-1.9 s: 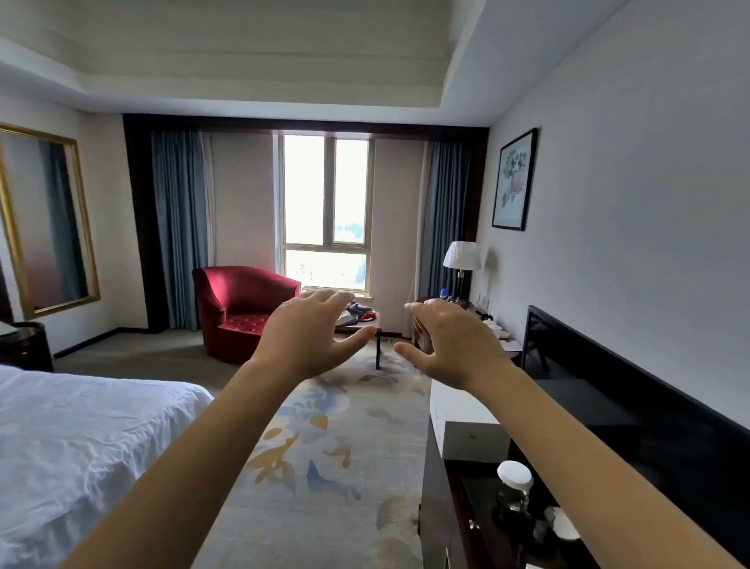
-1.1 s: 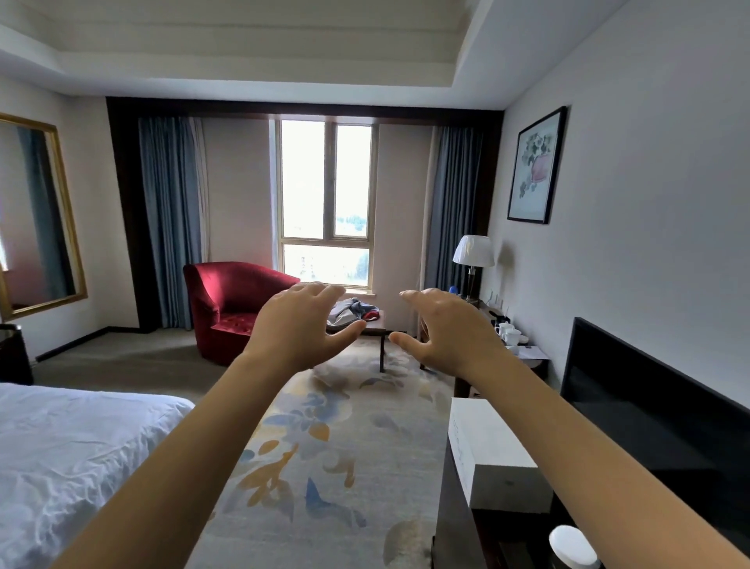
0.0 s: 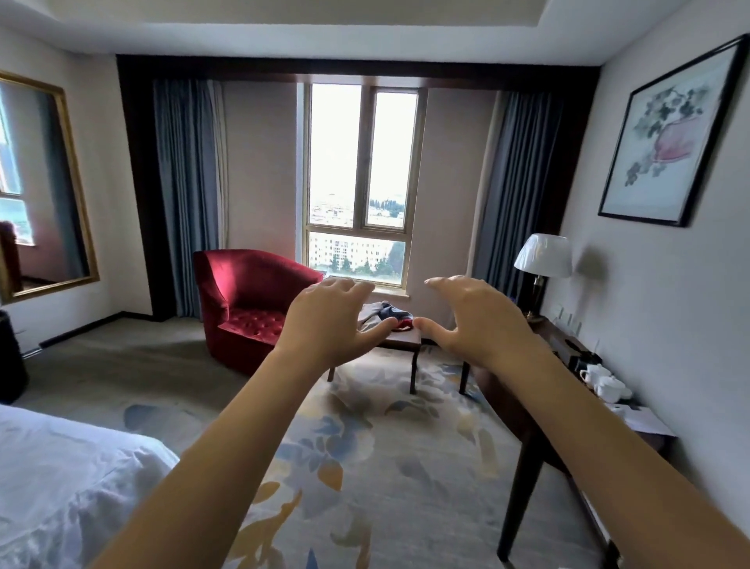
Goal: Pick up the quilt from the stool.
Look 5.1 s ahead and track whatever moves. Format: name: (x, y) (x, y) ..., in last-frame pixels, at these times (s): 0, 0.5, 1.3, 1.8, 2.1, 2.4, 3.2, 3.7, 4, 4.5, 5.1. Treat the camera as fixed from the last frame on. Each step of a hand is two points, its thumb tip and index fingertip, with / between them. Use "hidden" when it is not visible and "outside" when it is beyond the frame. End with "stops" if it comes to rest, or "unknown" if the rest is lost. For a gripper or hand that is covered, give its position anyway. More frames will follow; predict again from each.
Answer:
left hand: (393, 319)/(370, 288) (388, 264)/(375, 247) (386, 239)/(379, 232) (396, 229)/(388, 223) (396, 228)/(389, 223) (395, 223)/(388, 221) (395, 227)/(388, 225) (388, 241)/(382, 241) (383, 255)/(378, 257) (385, 277)/(381, 278) (382, 315)/(379, 306)
right hand: (413, 319)/(427, 278) (404, 274)/(414, 253) (396, 243)/(403, 232) (404, 232)/(409, 225) (402, 232)/(407, 225) (400, 227)/(404, 220) (401, 231)/(403, 226) (392, 243)/(394, 241) (389, 257)/(390, 254) (390, 280)/(391, 278) (392, 317)/(383, 306)

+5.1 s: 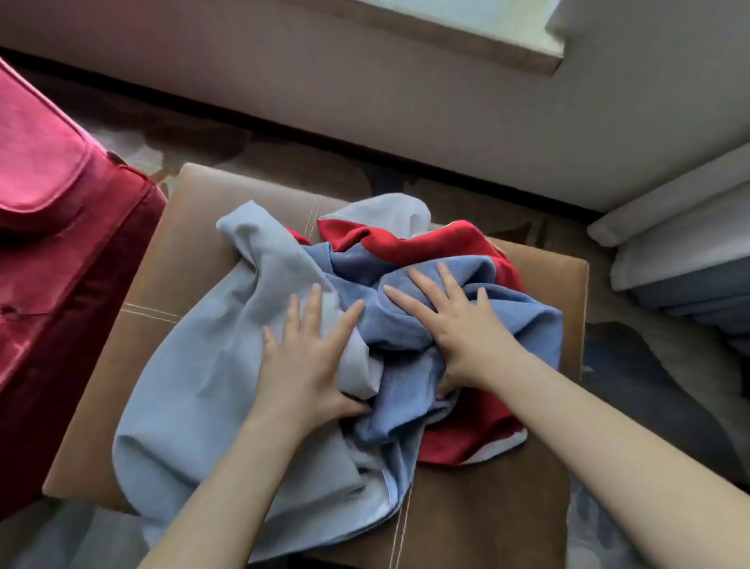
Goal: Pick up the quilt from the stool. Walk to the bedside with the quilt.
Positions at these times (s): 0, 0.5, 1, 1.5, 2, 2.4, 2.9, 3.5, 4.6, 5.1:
grey, blue and red quilt: (346, 364) (345, 366) (344, 366) (343, 359) (351, 345) (346, 181) hidden hidden hidden hidden
left hand: (368, 408)/(357, 297) (342, 343)/(346, 324) (342, 357)/(340, 311) (322, 348)/(332, 293) (305, 307)/(316, 284) outside unknown
right hand: (433, 391)/(390, 284) (417, 351)/(393, 308) (413, 353)/(388, 283) (416, 367)/(387, 278) (405, 317)/(388, 281) (501, 57)/outside unknown

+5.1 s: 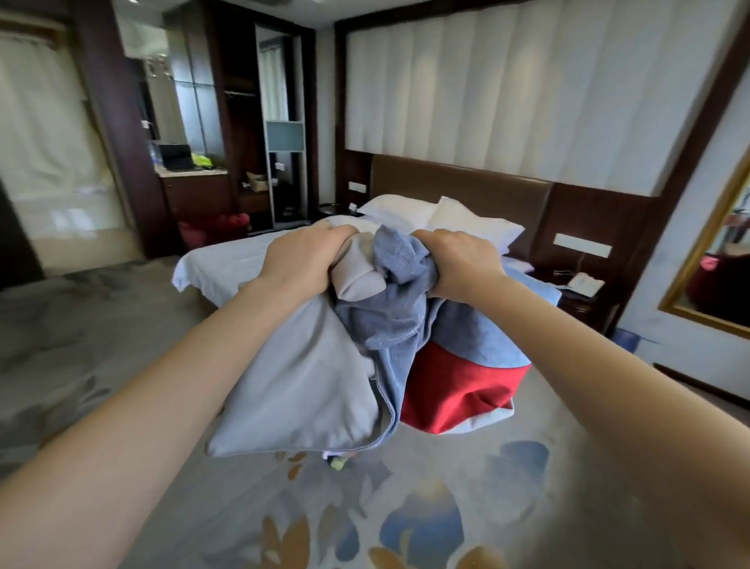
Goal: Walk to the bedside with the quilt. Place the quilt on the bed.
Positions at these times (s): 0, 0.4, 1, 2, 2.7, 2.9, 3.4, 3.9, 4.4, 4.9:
grey, blue and red quilt: (375, 340) (323, 271) (238, 231) (233, 184) (259, 181) (269, 182) (295, 217) (299, 261) (305, 278) (303, 266)
left hand: (341, 255)/(357, 236) (278, 208)/(294, 192) (196, 183)/(213, 168) (204, 153)/(216, 144) (249, 155)/(257, 150) (263, 157)/(271, 153) (297, 200)/(305, 198) (304, 252)/(309, 252) (303, 277)/(313, 272) (302, 271)/(314, 264)
right hand: (417, 282)/(415, 252) (340, 224)/(342, 204) (251, 199)/(254, 182) (240, 162)/(241, 151) (269, 168)/(273, 160) (281, 170)/(285, 163) (308, 211)/(312, 207) (313, 261)/(317, 259) (311, 287)/(320, 280) (301, 271)/(315, 264)

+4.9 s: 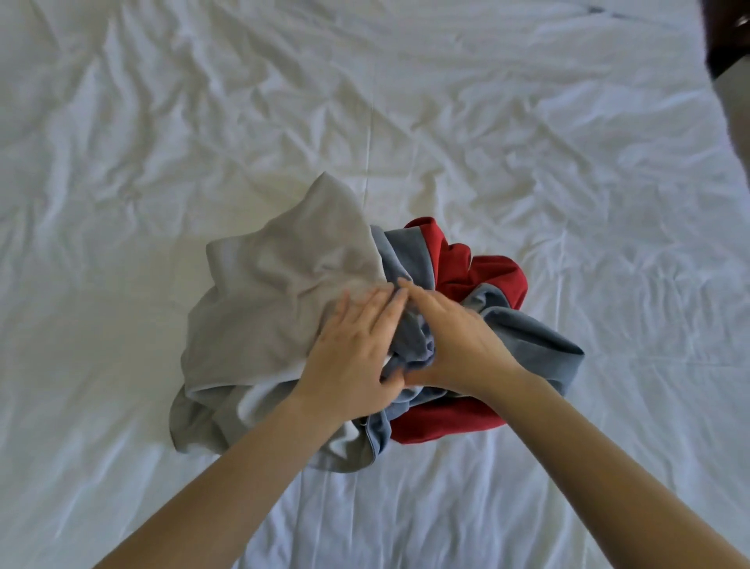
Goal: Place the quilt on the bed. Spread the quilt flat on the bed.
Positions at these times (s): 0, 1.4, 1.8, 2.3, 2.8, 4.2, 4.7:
grey, blue and red quilt: (357, 328) (371, 330) (460, 312) (461, 313) (430, 312) (405, 336) (450, 350)
left hand: (398, 365)/(398, 289) (488, 317)/(492, 300) (601, 286)/(602, 292) (602, 282)/(588, 270) (549, 268)/(546, 269) (493, 403)/(504, 380) (572, 444)/(576, 433)
right hand: (392, 371)/(397, 280) (544, 332)/(533, 336) (663, 344)/(649, 344) (645, 309)/(635, 317) (582, 285)/(570, 278) (597, 409)/(563, 383) (660, 414)/(637, 405)

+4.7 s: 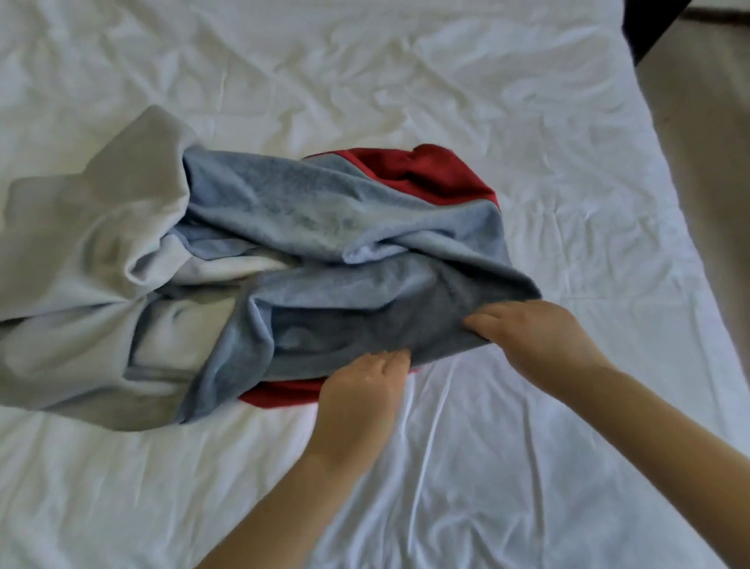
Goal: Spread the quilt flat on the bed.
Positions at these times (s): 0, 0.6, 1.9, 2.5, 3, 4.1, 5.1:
grey, blue and red quilt: (246, 276) (252, 285) (332, 326) (266, 305) (260, 284) (138, 272) (103, 296)
left hand: (386, 376)/(395, 364) (372, 453)/(373, 401) (486, 439)/(497, 444) (337, 414)/(349, 416) (209, 278)/(212, 282) outside outside
right hand: (495, 341)/(472, 333) (434, 455)/(419, 390) (556, 451)/(542, 442) (423, 379)/(425, 387) (351, 258)/(347, 257) outside (30, 210)/(12, 156)

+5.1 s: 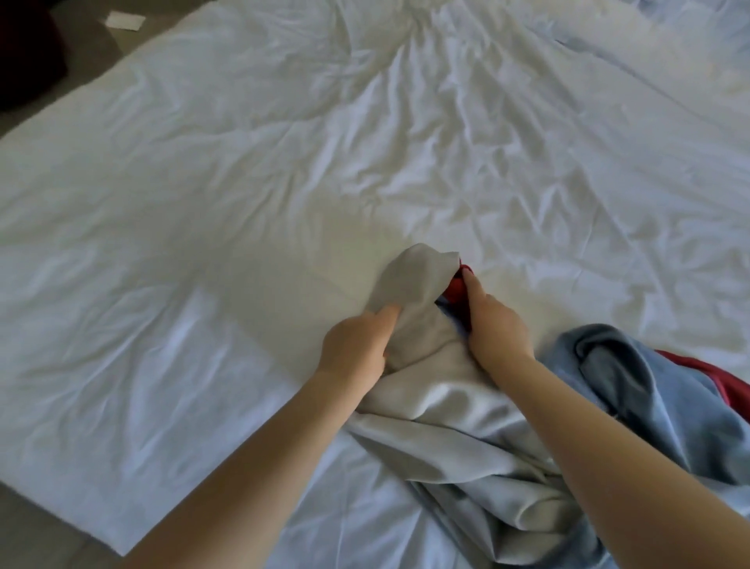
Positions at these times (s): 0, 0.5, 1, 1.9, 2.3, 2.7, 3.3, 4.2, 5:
grey, blue and red quilt: (504, 428) (374, 353) (337, 339) (233, 282) (200, 286) (270, 262) (307, 268) (347, 280) (432, 306)
left hand: (379, 334)/(396, 294) (235, 313)/(245, 272) (256, 242)/(250, 214) (92, 265)/(89, 259) (172, 214)/(189, 176) (227, 170)/(248, 159) (294, 176)/(306, 169) (410, 238)/(443, 241) (421, 218)/(427, 222)
right hand: (458, 313)/(467, 264) (342, 193)/(317, 156) (312, 224)/(310, 203) (233, 140)/(224, 131) (202, 288)/(216, 239) (323, 160)/(309, 154) (385, 216)/(416, 220) (447, 304)/(430, 292) (468, 273)/(476, 260)

